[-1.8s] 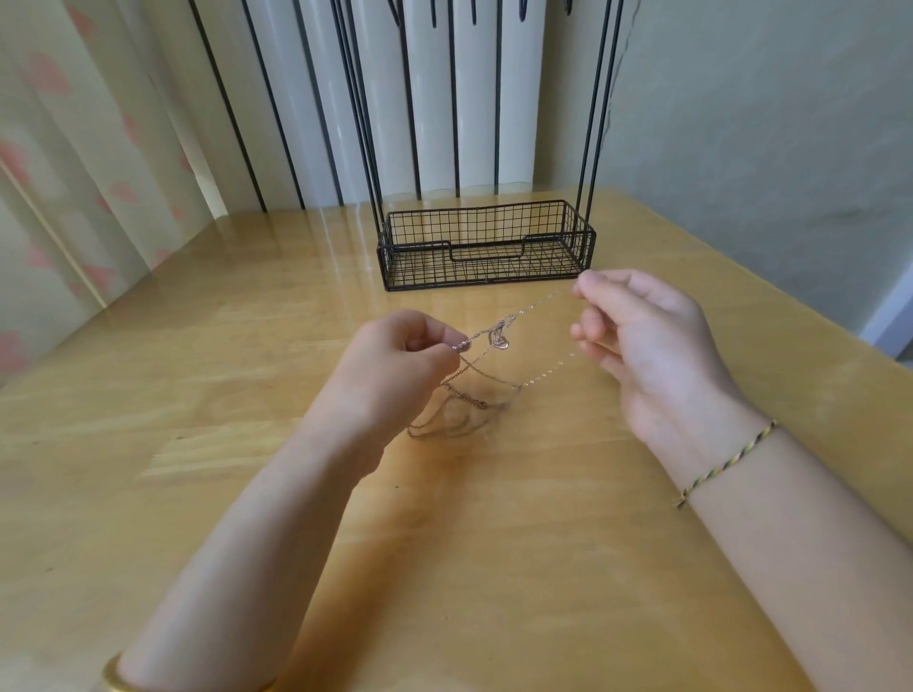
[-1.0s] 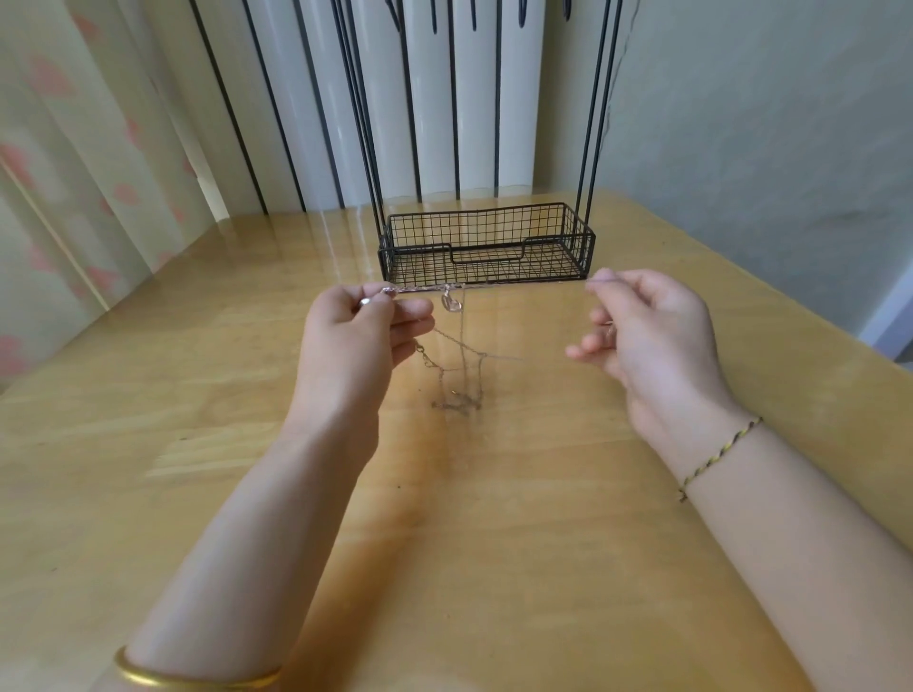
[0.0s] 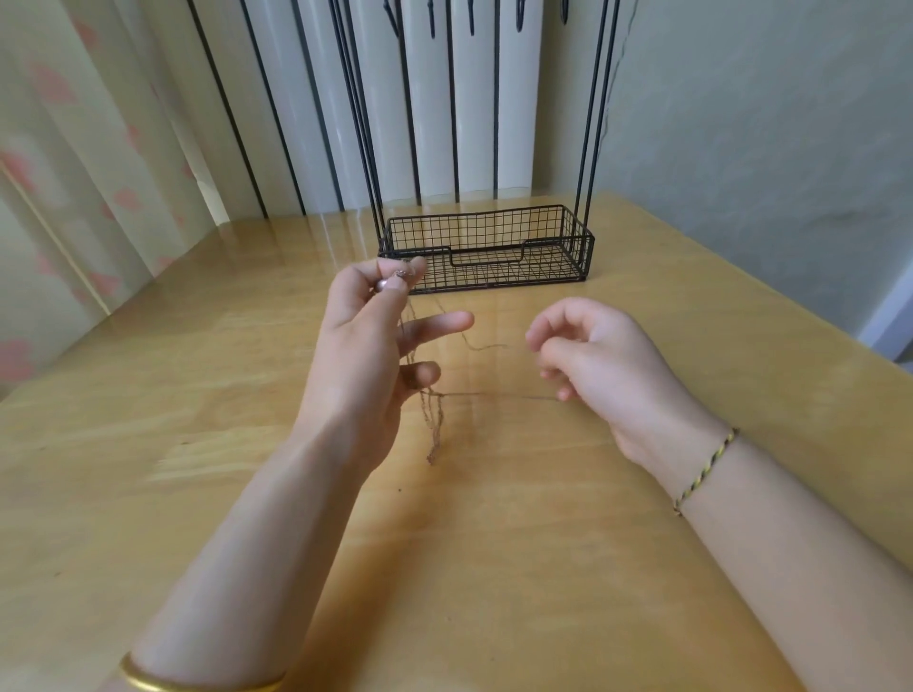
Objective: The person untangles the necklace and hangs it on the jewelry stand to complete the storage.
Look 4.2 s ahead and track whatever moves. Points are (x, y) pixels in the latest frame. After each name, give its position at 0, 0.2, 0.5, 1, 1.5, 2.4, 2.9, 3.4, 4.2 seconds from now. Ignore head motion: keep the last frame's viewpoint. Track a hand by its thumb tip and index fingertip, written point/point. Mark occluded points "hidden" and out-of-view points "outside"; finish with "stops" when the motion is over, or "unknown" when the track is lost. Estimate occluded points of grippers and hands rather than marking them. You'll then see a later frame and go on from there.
tangled silver necklace chains with pendants: (432, 368) (432, 370) (442, 366) (474, 371) (463, 373) (475, 385) (478, 383) (490, 375) (503, 377)
left hand: (398, 277)/(408, 271) (411, 270)/(418, 267) (420, 265)/(424, 259) (435, 312)/(446, 307) (428, 320)/(436, 320) (454, 317)/(469, 303) (467, 312)/(486, 298) (465, 318)/(474, 304) (476, 324)/(484, 313)
right hand: (540, 353)/(524, 340) (510, 361)/(485, 352) (458, 368)/(441, 348) (534, 293)/(529, 294) (545, 306)/(544, 308) (485, 363)/(506, 389) (480, 353)/(470, 348) (525, 299)/(513, 297) (513, 297)/(511, 298)

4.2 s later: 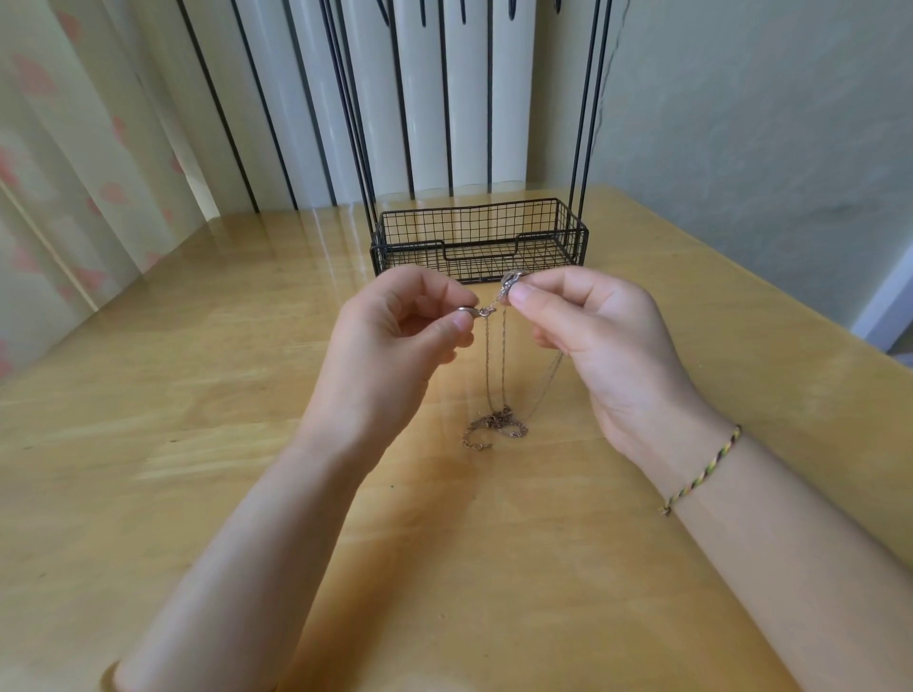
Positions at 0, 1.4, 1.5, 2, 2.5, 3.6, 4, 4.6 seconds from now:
tangled silver necklace chains with pendants: (496, 371) (487, 392) (485, 392) (477, 380) (474, 380) (483, 381) (483, 379) (490, 384)
left hand: (469, 318)/(477, 305) (474, 301)/(478, 304) (456, 296)/(457, 304) (447, 303)/(444, 306) (462, 300)/(459, 303) (462, 307)/(456, 309) (462, 304)/(459, 307) (458, 304)/(453, 312)
right hand: (506, 290)/(504, 290) (482, 321)/(470, 314) (481, 322)/(469, 314) (483, 323)/(483, 310) (473, 331)/(471, 328) (489, 331)/(491, 321) (489, 324)/(484, 331) (487, 316)/(486, 323)

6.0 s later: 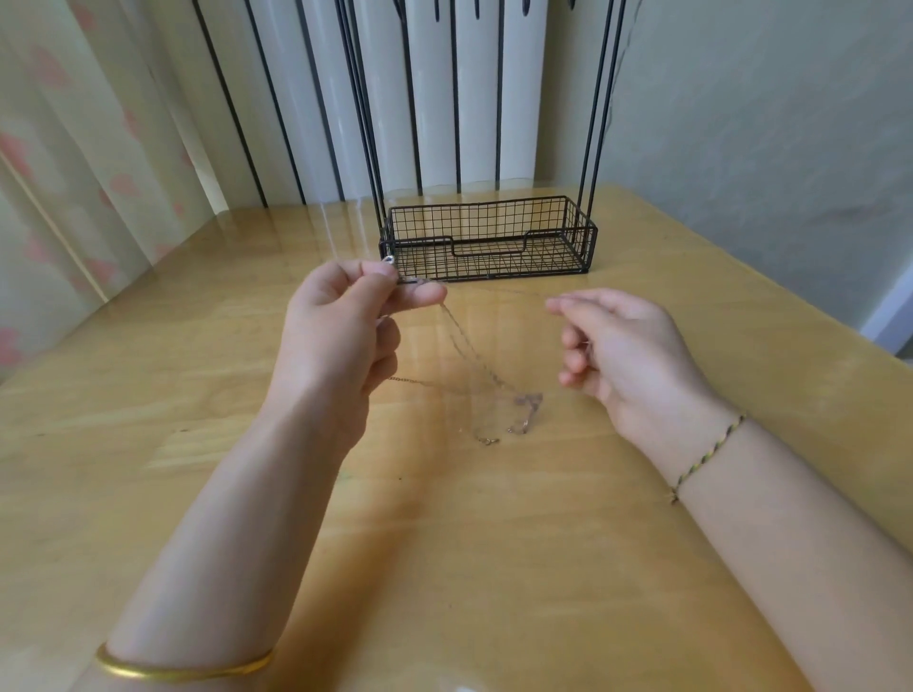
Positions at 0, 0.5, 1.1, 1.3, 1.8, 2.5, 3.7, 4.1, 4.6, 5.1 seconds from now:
tangled silver necklace chains with pendants: (485, 364) (472, 353) (464, 363) (462, 357) (457, 358) (478, 363) (510, 367) (509, 371) (499, 372) (489, 372)
left hand: (384, 272)/(384, 274) (377, 276)/(371, 277) (424, 265)/(427, 281) (432, 266)/(432, 277) (430, 270)/(429, 281) (429, 324)/(428, 321) (450, 343)/(452, 330) (518, 353)/(521, 353) (498, 335)/(492, 338) (480, 336)/(480, 342)
right hand: (558, 300)/(549, 303) (560, 305)/(540, 327) (545, 359)/(514, 356) (511, 360)/(489, 382) (470, 366)/(475, 390) (559, 285)/(546, 321) (523, 288)/(505, 315) (526, 293)/(506, 297) (527, 321)/(528, 303) (487, 321)/(492, 326)

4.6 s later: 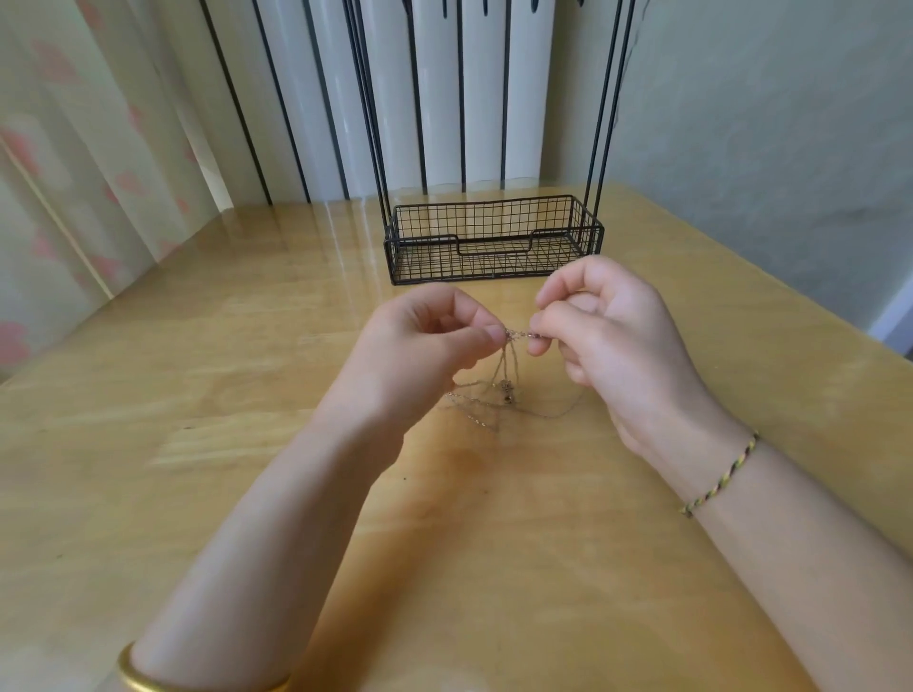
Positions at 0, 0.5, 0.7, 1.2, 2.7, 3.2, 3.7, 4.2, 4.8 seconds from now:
tangled silver necklace chains with pendants: (505, 371) (495, 371) (495, 372) (486, 374) (485, 375) (501, 362) (467, 351) (444, 358) (475, 360)
left hand: (505, 333)/(498, 336) (486, 334)/(486, 340) (485, 321)/(491, 352) (455, 296)/(465, 311) (457, 297)/(467, 317) (459, 318)/(457, 338) (412, 281)/(417, 310) (405, 267)/(420, 284) (434, 337)/(426, 285)
right hand: (533, 319)/(535, 302) (493, 320)/(498, 324) (497, 318)/(500, 328) (506, 336)/(513, 339) (500, 351)/(488, 338) (551, 314)/(552, 300) (571, 310)/(577, 295) (513, 320)/(512, 338) (576, 270)/(586, 294)

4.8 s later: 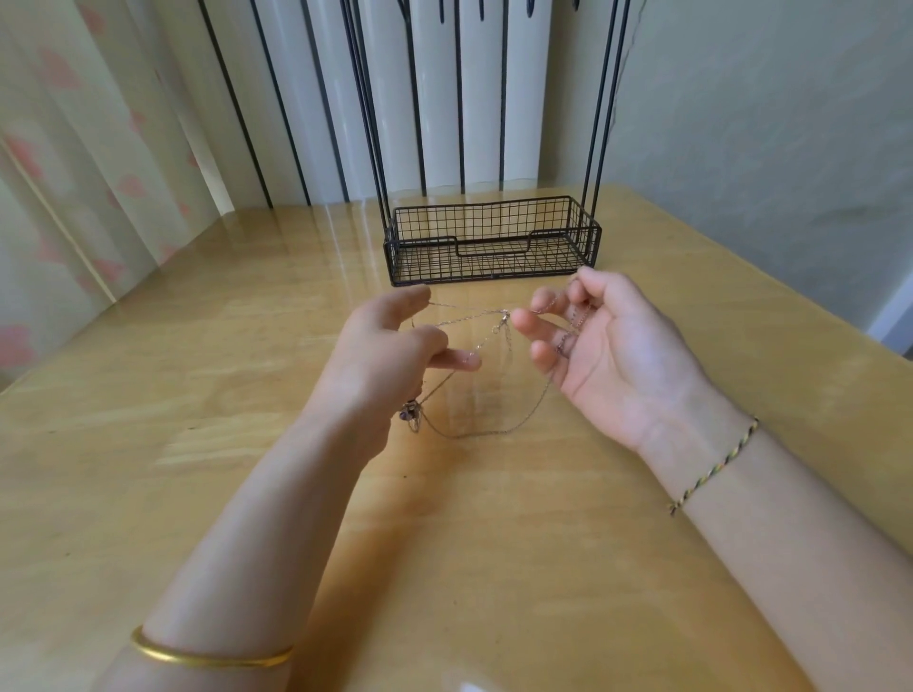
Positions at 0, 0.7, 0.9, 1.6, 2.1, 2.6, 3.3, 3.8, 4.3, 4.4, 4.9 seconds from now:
tangled silver necklace chains with pendants: (474, 360) (496, 367) (494, 366) (480, 386) (479, 367) (474, 356) (461, 359) (457, 375) (473, 376) (473, 377) (465, 357)
left hand: (433, 337)/(425, 286) (538, 370)/(478, 282) (524, 369)/(453, 274) (423, 329)/(445, 324) (423, 300)/(445, 355) (448, 305)/(442, 333) (448, 316)/(474, 332) (443, 311)/(474, 304) (474, 308)/(513, 310) (472, 304)/(511, 310) (396, 287)/(405, 269)
right hand: (573, 270)/(582, 293) (583, 270)/(582, 293) (578, 264)/(580, 289) (522, 307)/(539, 315) (492, 338)/(496, 345) (508, 321)/(504, 337) (565, 271)/(557, 289) (547, 288)/(556, 325) (489, 342)/(464, 324) (483, 336)/(474, 337) (549, 305)/(541, 301)

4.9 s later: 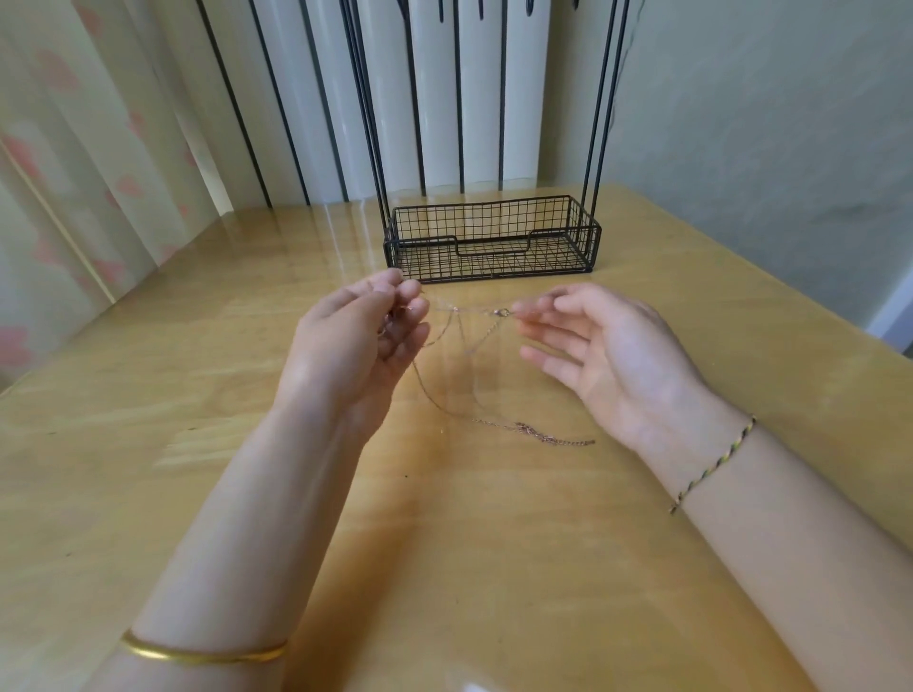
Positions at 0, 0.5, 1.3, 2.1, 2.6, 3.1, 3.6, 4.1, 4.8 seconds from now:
tangled silver necklace chains with pendants: (465, 357) (441, 324) (477, 355) (496, 370) (497, 368) (493, 357) (492, 343) (496, 348) (487, 344)
left hand: (396, 287)/(405, 269) (404, 299)/(381, 239) (356, 336)/(362, 237) (501, 379)/(518, 352) (471, 306)/(500, 326) (473, 282)/(507, 274) (453, 284)/(485, 272) (486, 326)/(495, 306) (471, 311)/(482, 300)
right hand: (549, 304)/(541, 300) (575, 296)/(577, 304) (629, 295)/(625, 296) (576, 235)/(570, 254) (564, 305)/(553, 310) (507, 318)/(494, 320) (502, 308)/(501, 311) (517, 310)/(507, 297) (506, 316)/(506, 306)

